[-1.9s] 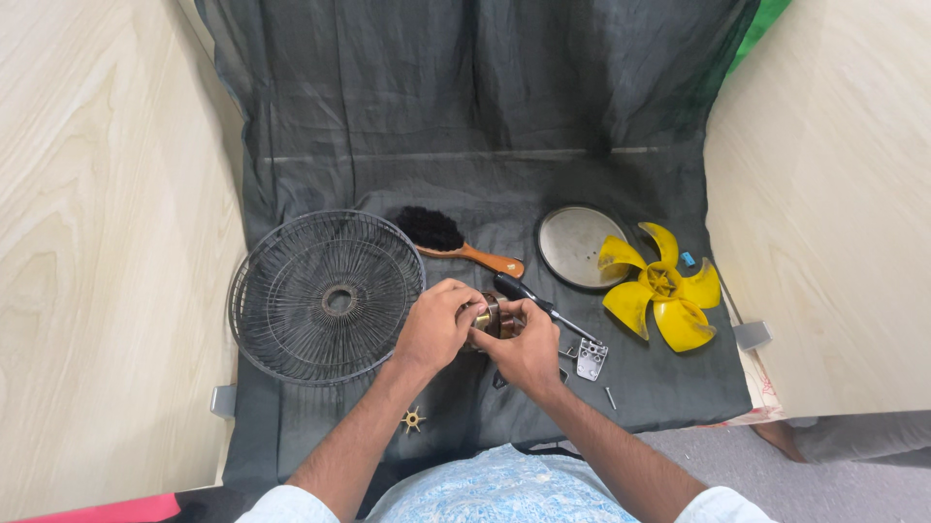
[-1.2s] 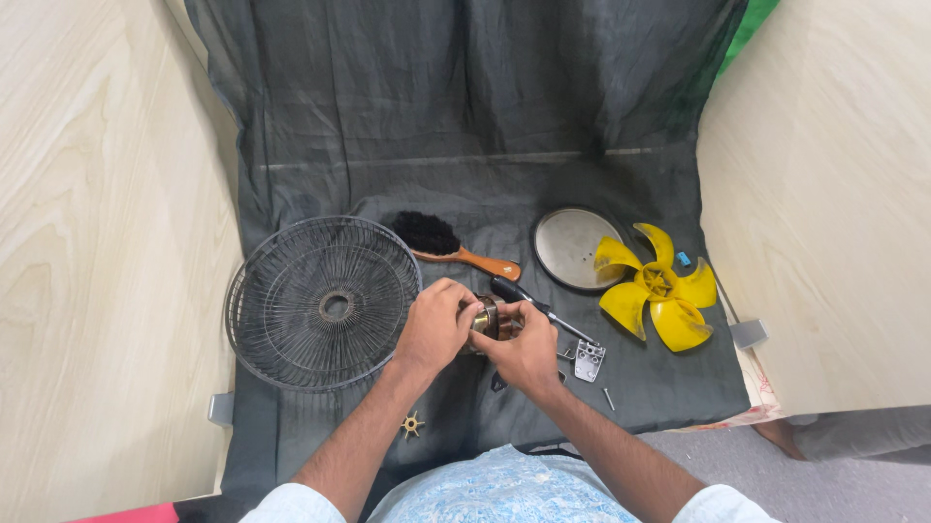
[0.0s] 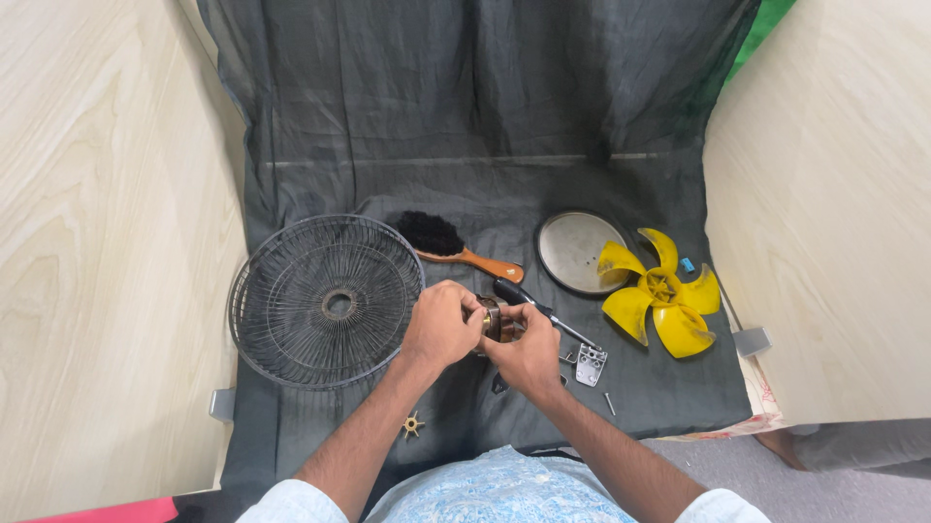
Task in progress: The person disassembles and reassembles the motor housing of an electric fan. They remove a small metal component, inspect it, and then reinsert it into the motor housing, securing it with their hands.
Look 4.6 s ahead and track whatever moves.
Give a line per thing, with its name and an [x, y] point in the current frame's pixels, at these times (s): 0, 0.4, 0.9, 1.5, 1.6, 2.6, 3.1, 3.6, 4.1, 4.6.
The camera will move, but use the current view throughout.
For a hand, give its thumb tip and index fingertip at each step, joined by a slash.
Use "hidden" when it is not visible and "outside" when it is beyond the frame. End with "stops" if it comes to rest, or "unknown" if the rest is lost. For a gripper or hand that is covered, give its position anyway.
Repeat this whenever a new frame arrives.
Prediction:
round metal fan motor: [493, 323] [492, 323] [490, 325] [476, 321] [475, 319] [502, 316] [509, 325] stops
left hand: [480, 313]/[472, 314] [480, 312]/[479, 308] [482, 303]/[476, 303] [421, 279]/[426, 272] [410, 282]/[411, 275] [499, 327]/[482, 290] [440, 341]/[454, 317] [484, 340]/[480, 331] [498, 320]/[493, 307] [506, 315]/[502, 302]
right hand: [474, 334]/[499, 317] [475, 336]/[500, 317] [472, 336]/[498, 318] [467, 333]/[501, 312] [471, 331]/[502, 307] [528, 305]/[515, 309] [584, 334]/[578, 321] [503, 357]/[520, 362] [511, 347]/[521, 345] [534, 364]/[543, 360]

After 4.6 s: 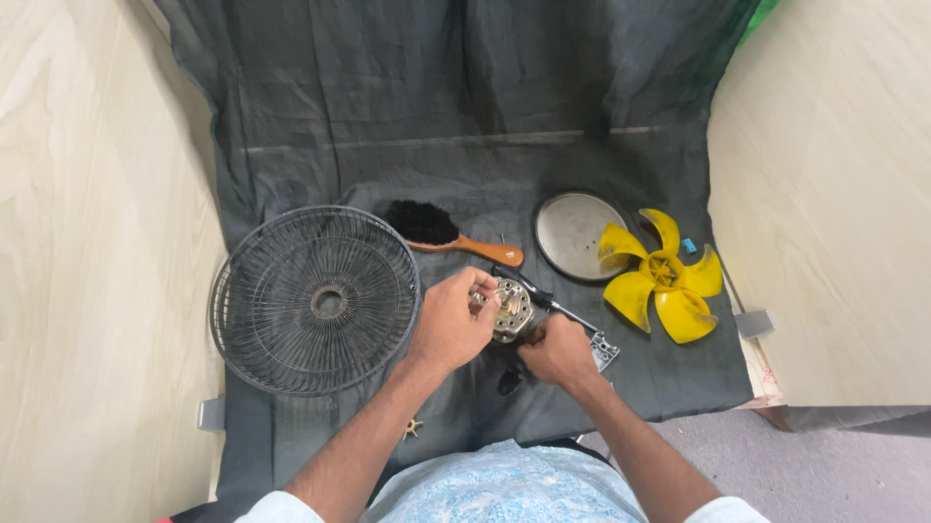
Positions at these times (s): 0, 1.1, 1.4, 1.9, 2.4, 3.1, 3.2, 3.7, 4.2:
left hand: [494, 302]/[489, 288] [515, 299]/[522, 287] [509, 294]/[515, 285] [511, 296]/[513, 290] [510, 298]/[507, 292] [507, 300]/[504, 295] [505, 299]/[501, 294] [507, 308]/[503, 300] [502, 307]/[497, 302]
right hand: [525, 349]/[534, 344] [533, 293]/[528, 287] [525, 290]/[513, 298] [526, 290]/[516, 295] [524, 293]/[515, 300] [521, 296]/[514, 300] [521, 295]/[513, 303] [520, 304]/[513, 310] [516, 303]/[507, 306]

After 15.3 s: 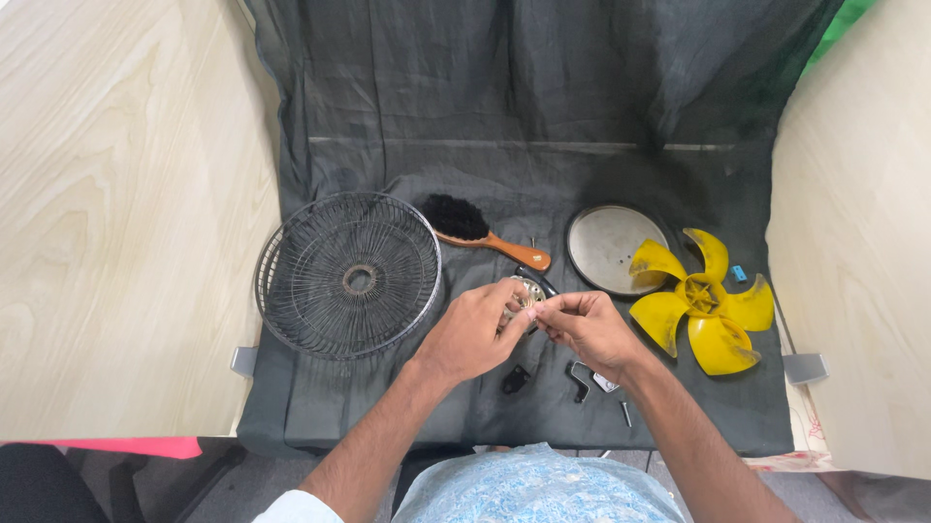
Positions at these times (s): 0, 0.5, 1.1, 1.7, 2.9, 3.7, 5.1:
thin silver bolt: [529, 309] [531, 308] [531, 308] [529, 307] [526, 307] [531, 307] [552, 303]
left hand: [527, 312]/[523, 302] [529, 311]/[522, 305] [529, 313]/[519, 312] [526, 311]/[520, 312] [522, 308]/[512, 314] [526, 310]/[520, 314] [495, 303]/[493, 299]
right hand: [539, 311]/[532, 316] [538, 312]/[532, 318] [541, 309]/[534, 316] [540, 309]/[530, 314] [536, 309]/[531, 318] [540, 307]/[534, 319] [560, 307]/[559, 301]

